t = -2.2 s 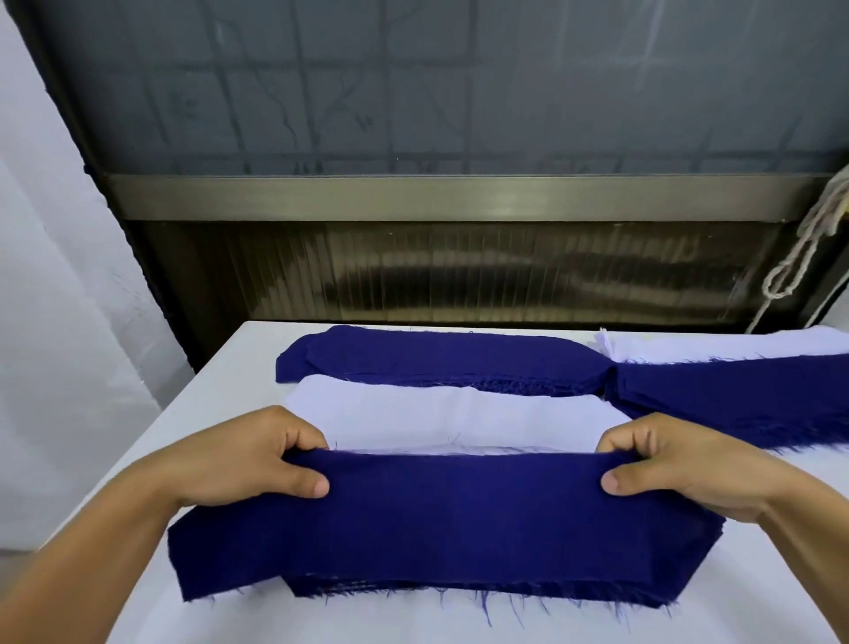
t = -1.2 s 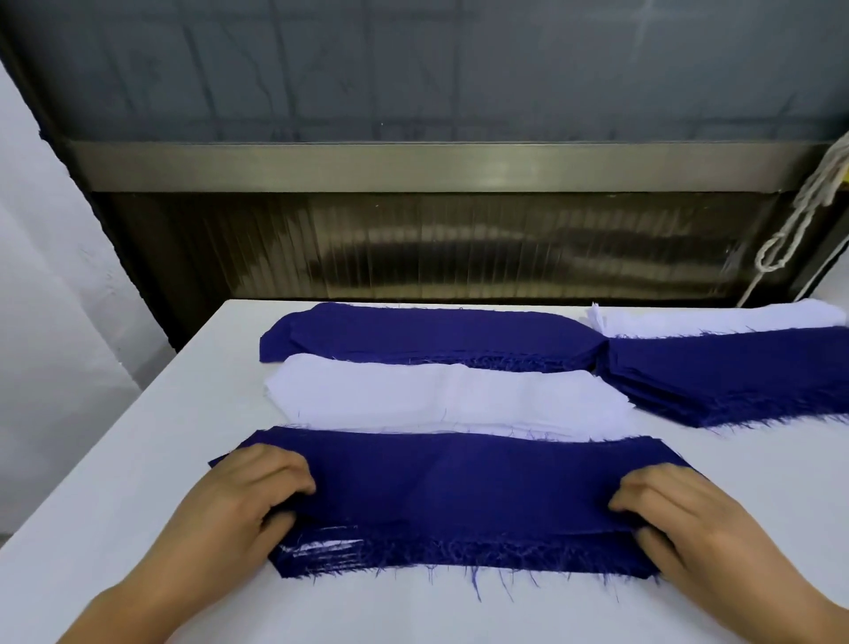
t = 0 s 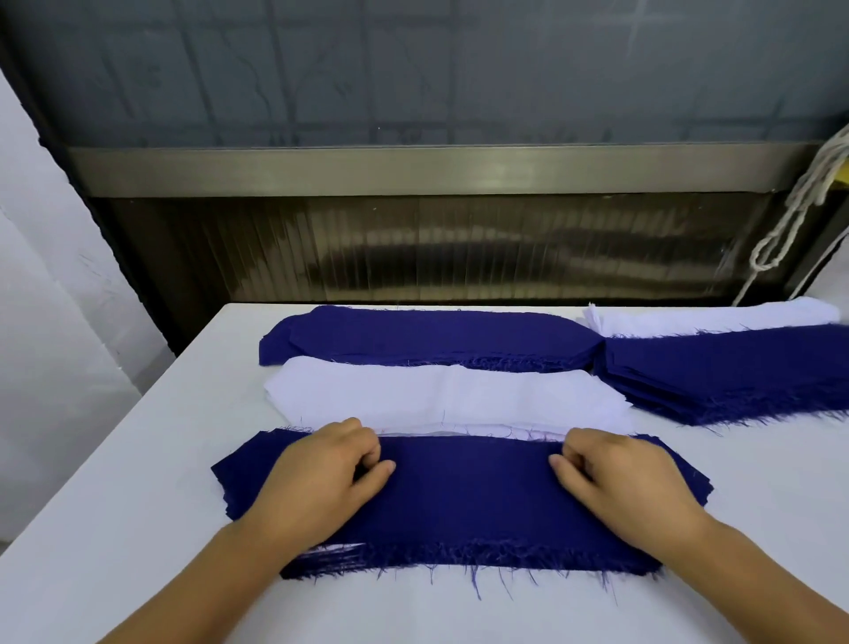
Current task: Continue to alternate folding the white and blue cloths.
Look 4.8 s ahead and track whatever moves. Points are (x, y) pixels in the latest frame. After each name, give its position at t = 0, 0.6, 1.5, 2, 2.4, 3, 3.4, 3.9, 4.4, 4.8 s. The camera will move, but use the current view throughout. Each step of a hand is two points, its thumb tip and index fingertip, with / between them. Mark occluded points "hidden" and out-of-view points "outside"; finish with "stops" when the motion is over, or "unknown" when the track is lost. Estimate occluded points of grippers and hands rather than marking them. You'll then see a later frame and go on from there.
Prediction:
white cloth piece: (447, 398) (447, 398) (448, 394) (448, 421) (449, 391) (463, 487) (463, 486) (456, 478) stops
left hand: (389, 463)/(361, 476) (410, 426)/(413, 385) (350, 394)/(357, 394) (320, 421)/(337, 423) (302, 396)/(313, 397) (299, 506)/(323, 509) (359, 478)/(342, 491) (364, 440)/(332, 460) (400, 404)/(400, 375) (398, 402)/(402, 399)
right hand: (552, 455)/(583, 476) (520, 425)/(512, 392) (546, 401)/(534, 401) (579, 399)/(569, 398) (605, 382)/(599, 392) (615, 506)/(596, 513) (577, 484)/(589, 502) (571, 449)/(600, 466) (521, 421)/(514, 398) (533, 404)/(528, 413)

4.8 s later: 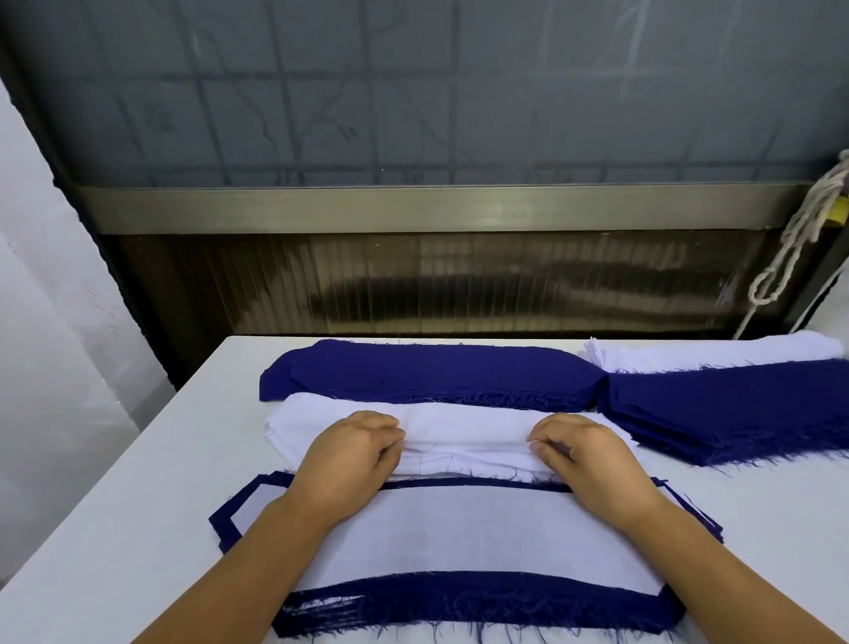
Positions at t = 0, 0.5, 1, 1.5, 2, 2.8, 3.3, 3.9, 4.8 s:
white cloth piece: (458, 433) (453, 435) (445, 450) (457, 524) (451, 501) (455, 523) (455, 527) (458, 530) (463, 534)
left hand: (400, 441)/(403, 437) (376, 432)/(383, 437) (327, 431)/(341, 431) (333, 488)/(327, 496) (317, 512)/(326, 505) (312, 528)/(323, 522) (291, 548)/(318, 544) (314, 550)/(311, 558) (399, 383)/(399, 353)
right hand: (537, 444)/(532, 453) (544, 436)/(535, 447) (569, 440)/(556, 436) (586, 474)/(594, 490) (601, 509)/(586, 504) (606, 538)/(599, 535) (605, 546)/(601, 550) (575, 552)/(590, 555) (530, 395)/(521, 366)

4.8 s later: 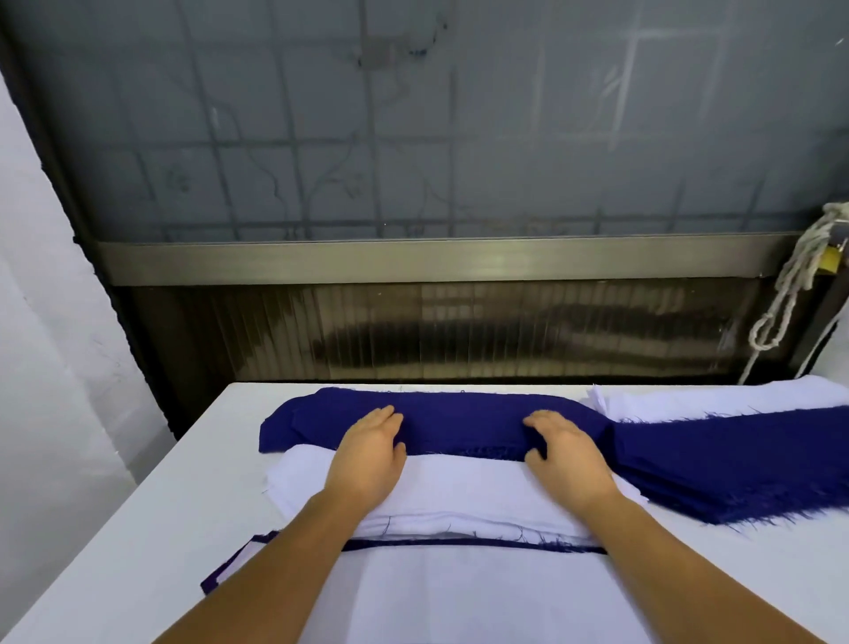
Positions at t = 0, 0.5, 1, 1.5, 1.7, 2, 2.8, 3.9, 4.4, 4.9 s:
dark blue cloth piece: (451, 421) (451, 421) (452, 419) (451, 420) (452, 416) (454, 420) (449, 565) (472, 599) stops
left hand: (400, 434)/(401, 402) (408, 440)/(404, 409) (393, 446)/(400, 447) (403, 439)/(410, 425) (393, 425)/(401, 422) (386, 429)/(395, 416) (309, 528)/(323, 536) (311, 624)/(327, 632) (400, 562)/(369, 579) (356, 527)/(324, 549)
right hand: (534, 447)/(524, 415) (544, 432)/(529, 422) (540, 435)/(530, 434) (541, 434)/(531, 430) (547, 434)/(536, 427) (544, 428)/(534, 423) (586, 527)/(573, 528) (647, 621)/(639, 642) (511, 571)/(526, 577) (592, 532)/(632, 555)

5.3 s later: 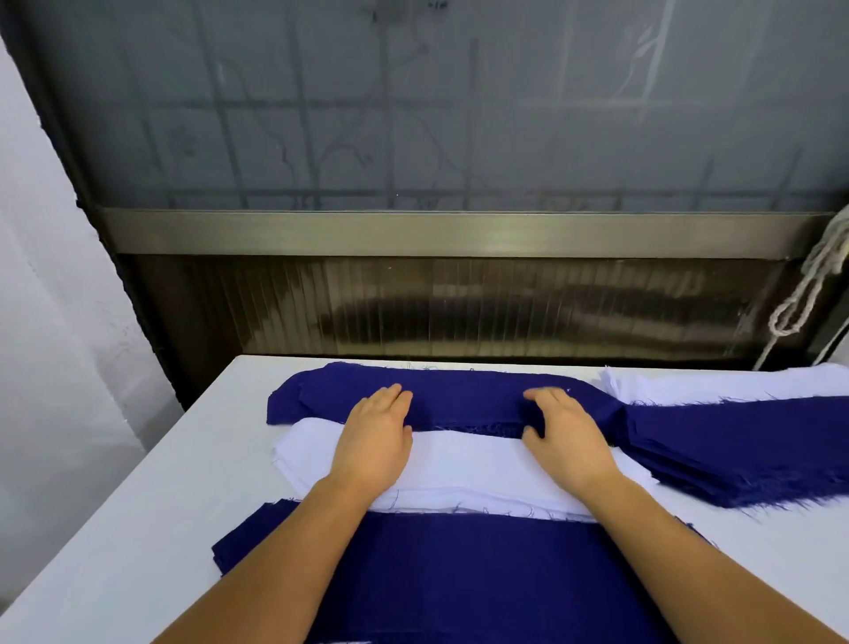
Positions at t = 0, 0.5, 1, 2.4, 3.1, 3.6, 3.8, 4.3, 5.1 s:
dark blue cloth piece: (459, 398) (459, 398) (458, 396) (459, 397) (455, 398) (454, 396) (450, 396) (461, 390) (477, 460)
left hand: (409, 416)/(408, 381) (395, 416)/(406, 406) (394, 414)/(400, 411) (396, 420)/(400, 423) (411, 406)/(412, 407) (411, 407)/(415, 404) (404, 410)/(411, 402) (366, 407)/(375, 396) (296, 452)/(303, 450)
right hand: (531, 425)/(526, 391) (543, 412)/(532, 411) (543, 413)/(535, 418) (536, 411)/(532, 417) (483, 422)/(498, 397) (432, 408)/(434, 382) (480, 404)/(470, 385) (589, 386)/(577, 374) (654, 463)/(645, 469)

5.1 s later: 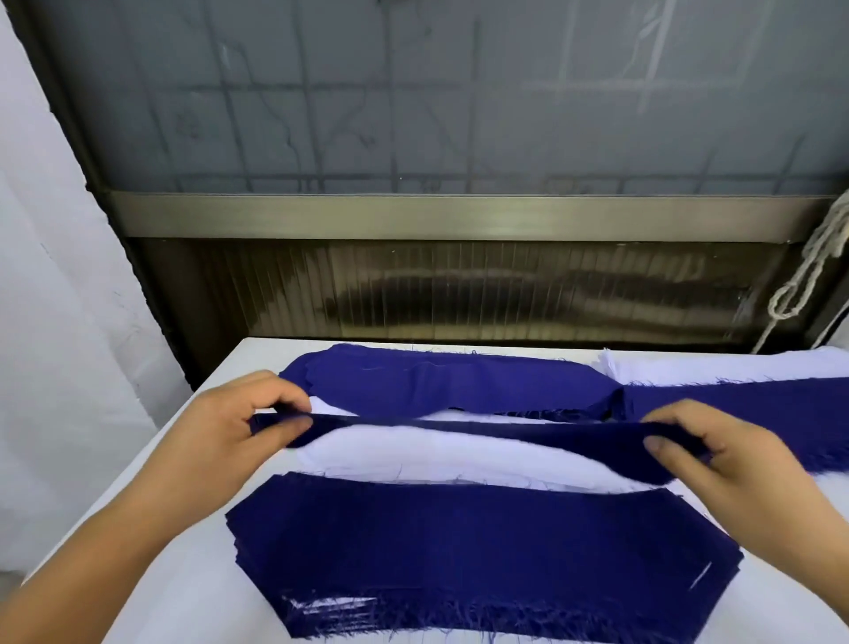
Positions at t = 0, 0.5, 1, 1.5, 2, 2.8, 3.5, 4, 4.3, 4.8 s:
dark blue cloth piece: (478, 430) (477, 540) (479, 536) (479, 544) stops
left hand: (304, 422)/(312, 420) (291, 583)/(320, 553) (317, 557)/(312, 561) (318, 595)/(318, 568) (415, 499)/(406, 495) (446, 460)/(450, 431) (442, 444)/(444, 445) (422, 433)/(435, 428) (386, 430)/(399, 421) (330, 427)/(338, 425)
right hand: (647, 435)/(638, 439) (668, 562)/(631, 558) (681, 533)/(643, 519) (697, 572)/(658, 551) (577, 511)/(590, 521) (538, 471)/(531, 454) (549, 449)/(542, 451) (551, 447)/(547, 452) (567, 441)/(556, 442) (578, 421)/(572, 419)

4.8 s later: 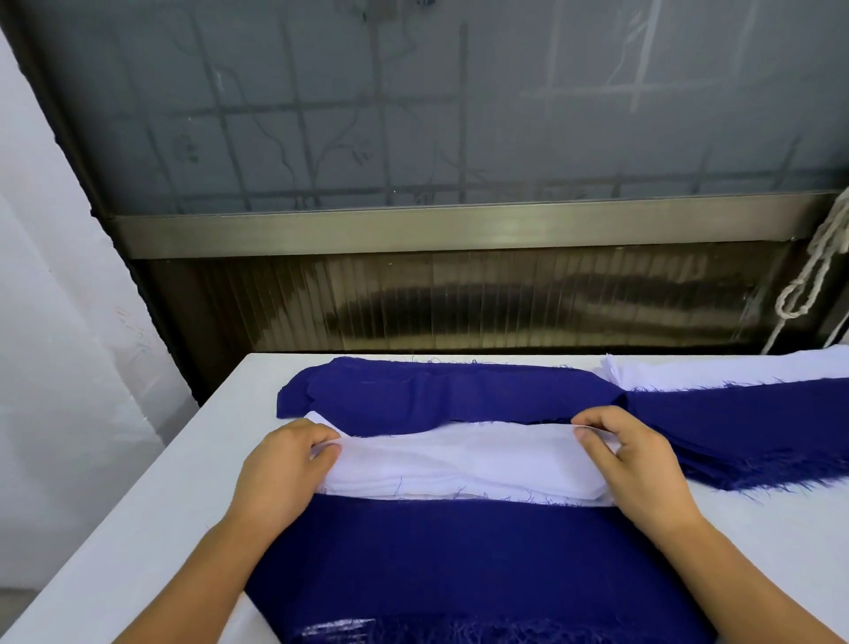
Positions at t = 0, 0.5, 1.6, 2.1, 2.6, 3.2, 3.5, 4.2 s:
white cloth piece: (464, 451) (471, 455) (464, 515) (469, 466) (474, 556) (473, 555) (469, 555) (476, 557)
left hand: (329, 442)/(337, 440) (395, 473)/(391, 451) (320, 484)/(326, 489) (312, 467)/(317, 475) (319, 578)/(333, 574) (320, 590)/(337, 566) (302, 565)/(303, 569) (405, 490)/(393, 439)
right hand: (578, 431)/(572, 429) (572, 440)/(570, 443) (615, 471)/(610, 476) (645, 456)/(629, 463) (646, 576)/(625, 581) (617, 575)/(612, 576) (626, 572)/(650, 583) (548, 481)/(546, 454)

